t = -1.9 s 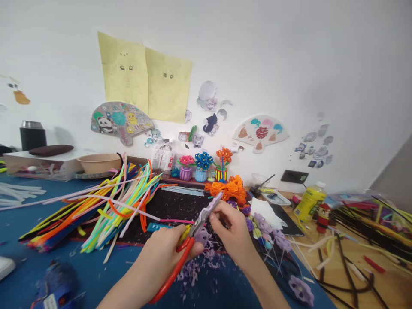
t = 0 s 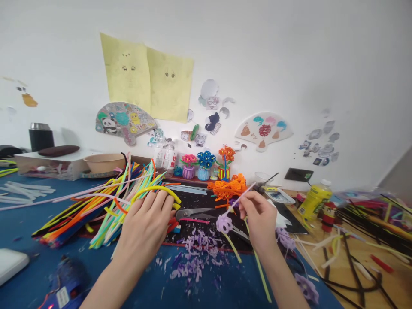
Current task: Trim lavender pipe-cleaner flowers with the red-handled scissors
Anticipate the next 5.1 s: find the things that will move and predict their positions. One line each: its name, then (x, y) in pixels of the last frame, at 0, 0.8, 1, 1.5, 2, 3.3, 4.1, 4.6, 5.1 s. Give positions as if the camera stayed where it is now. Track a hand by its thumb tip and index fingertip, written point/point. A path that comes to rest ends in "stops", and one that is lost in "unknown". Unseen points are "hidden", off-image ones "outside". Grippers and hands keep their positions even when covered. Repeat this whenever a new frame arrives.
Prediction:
red-handled scissors: (182, 215) (187, 225) (184, 221) (171, 214) (163, 210) (169, 212) (170, 215) (178, 218) (169, 214)
lavender pipe-cleaner flower: (225, 222) (199, 255) (196, 251) (190, 235) (191, 222) (195, 228) stops
left hand: (169, 211)/(168, 208) (209, 237)/(195, 234) (206, 232)/(191, 229) (195, 217)/(183, 218) (185, 207)/(174, 212) (191, 212)/(179, 219) (186, 215)/(177, 215) (189, 224)/(183, 222) (192, 214)/(180, 215)
right hand: (240, 197)/(240, 204) (206, 215)/(210, 224) (207, 210)/(202, 220) (194, 228)/(180, 239) (192, 232)/(194, 212) (188, 232)/(189, 218) (196, 219)/(188, 219) (193, 223)/(186, 219) (186, 235)/(188, 202)

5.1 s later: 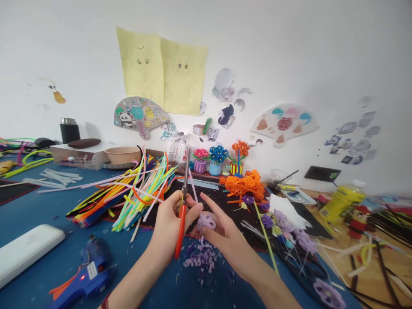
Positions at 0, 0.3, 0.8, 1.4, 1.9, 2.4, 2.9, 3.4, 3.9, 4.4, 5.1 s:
red-handled scissors: (183, 204) (187, 203) (184, 201) (183, 205) (183, 199) (198, 213) (198, 213) (200, 216) (204, 217) stops
lavender pipe-cleaner flower: (206, 221) (204, 225) (203, 229) (199, 243) (208, 208) (226, 198) (226, 199) (223, 205) stops
left hand: (207, 206)/(194, 207) (208, 213)/(194, 207) (207, 210)/(192, 207) (206, 212)/(198, 216) (192, 199)/(185, 199) (203, 216)/(195, 212) (204, 217)/(194, 218) (205, 223)/(195, 223) (208, 229)/(200, 220) (210, 228)/(200, 222) (210, 226)/(198, 230)
right hand: (201, 226)/(202, 195) (200, 232)/(205, 194) (202, 237)/(200, 198) (212, 249)/(189, 236) (210, 212)/(208, 206) (222, 206)/(221, 194) (221, 207)/(221, 194) (230, 201)/(225, 201) (234, 202)/(230, 202) (231, 204)/(228, 205) (230, 202)/(228, 205)

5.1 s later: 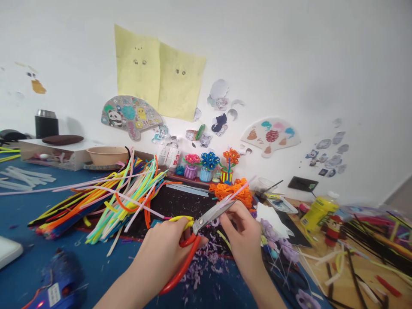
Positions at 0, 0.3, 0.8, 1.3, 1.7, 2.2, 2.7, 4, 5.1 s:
lavender pipe-cleaner flower: (214, 219) (212, 221) (214, 223) (212, 225) (209, 229) (208, 231) (205, 232) (204, 237) (208, 238)
right hand: (221, 212)/(218, 216) (219, 214)/(215, 216) (220, 214)/(218, 217) (219, 218)/(217, 220) (218, 222)/(216, 225) (218, 222)/(218, 228) (213, 225)/(211, 229) (213, 222)/(211, 234) (219, 219)/(215, 229)

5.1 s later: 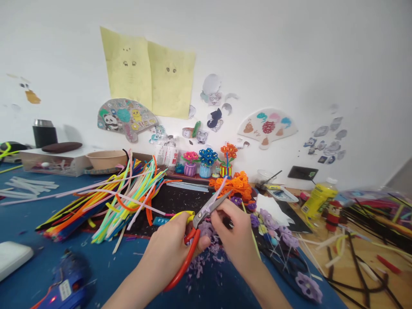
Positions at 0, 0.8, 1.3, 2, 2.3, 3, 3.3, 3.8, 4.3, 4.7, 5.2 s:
lavender pipe-cleaner flower: (205, 229) (205, 225) (203, 228) (202, 240) (200, 236) (203, 238) (203, 241) (203, 238) (202, 241) (204, 240) (203, 245)
left hand: (197, 236)/(190, 235) (199, 227)/(188, 239) (196, 230)/(190, 237) (197, 227)/(187, 234) (195, 227)/(184, 239) (197, 229)/(189, 232) (197, 230)/(190, 235) (200, 230)/(187, 243) (195, 231)/(189, 234) (194, 227)/(188, 226) (198, 229)/(191, 234)
right hand: (215, 211)/(212, 221) (215, 209)/(213, 221) (210, 215)/(208, 226) (206, 216)/(205, 229) (207, 216)/(204, 228) (210, 215)/(208, 224) (208, 216)/(207, 226) (210, 214)/(210, 224) (208, 215)/(206, 224) (210, 214)/(208, 223) (207, 216)/(205, 229)

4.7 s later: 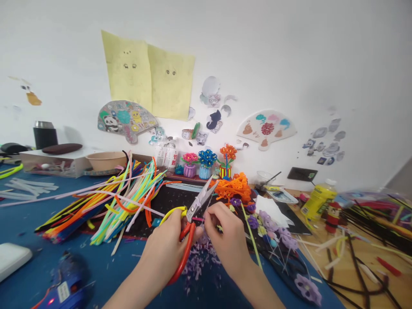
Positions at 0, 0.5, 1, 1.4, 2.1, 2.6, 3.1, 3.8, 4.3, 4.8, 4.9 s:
red-handled scissors: (189, 220) (192, 224) (193, 223) (192, 222) (191, 222) (184, 215) (172, 209) (159, 207) (137, 204) (165, 206) (170, 207)
lavender pipe-cleaner flower: (202, 241) (201, 247) (202, 248) (200, 246) (200, 246) (202, 236) (205, 250) (206, 258) (199, 223) (226, 199) (231, 198)
left hand: (193, 229)/(187, 228) (197, 230)/(189, 235) (200, 231)/(191, 235) (197, 227)/(191, 233) (197, 227)/(188, 237) (196, 218)/(183, 236) (189, 208)/(188, 227) (191, 214)/(179, 216) (174, 200)/(160, 204) unknown
right hand: (208, 215)/(207, 225) (205, 218)/(204, 230) (204, 219)/(202, 231) (198, 222)/(201, 234) (199, 221)/(201, 231) (209, 211)/(209, 221) (204, 215)/(203, 231) (197, 225)/(193, 246) (198, 240)/(194, 217) (226, 196)/(219, 193) (233, 193)/(225, 191)

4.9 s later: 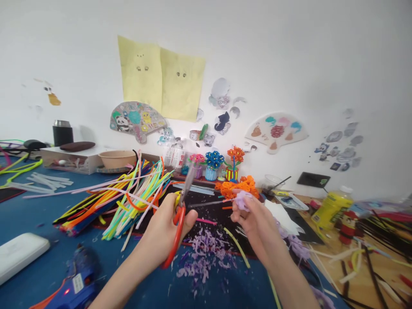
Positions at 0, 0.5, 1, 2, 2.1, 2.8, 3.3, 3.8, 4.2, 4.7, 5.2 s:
red-handled scissors: (180, 206) (196, 220) (201, 227) (204, 230) stops
lavender pipe-cleaner flower: (241, 201) (256, 204) (258, 208) (257, 208) (257, 208) (256, 209) (256, 208) (254, 207) stops
left hand: (195, 209)/(184, 213) (204, 222)/(189, 228) (201, 229)/(192, 234) (207, 234)/(193, 237) (208, 235)/(193, 239) (207, 236)/(193, 242) (210, 237)/(193, 246) (208, 236)/(196, 234) (208, 238)/(195, 239) (209, 237)/(193, 241) (208, 238)/(190, 240)
right hand: (244, 196)/(235, 193) (258, 192)/(248, 199) (256, 195)/(249, 208) (264, 197)/(250, 207) stops

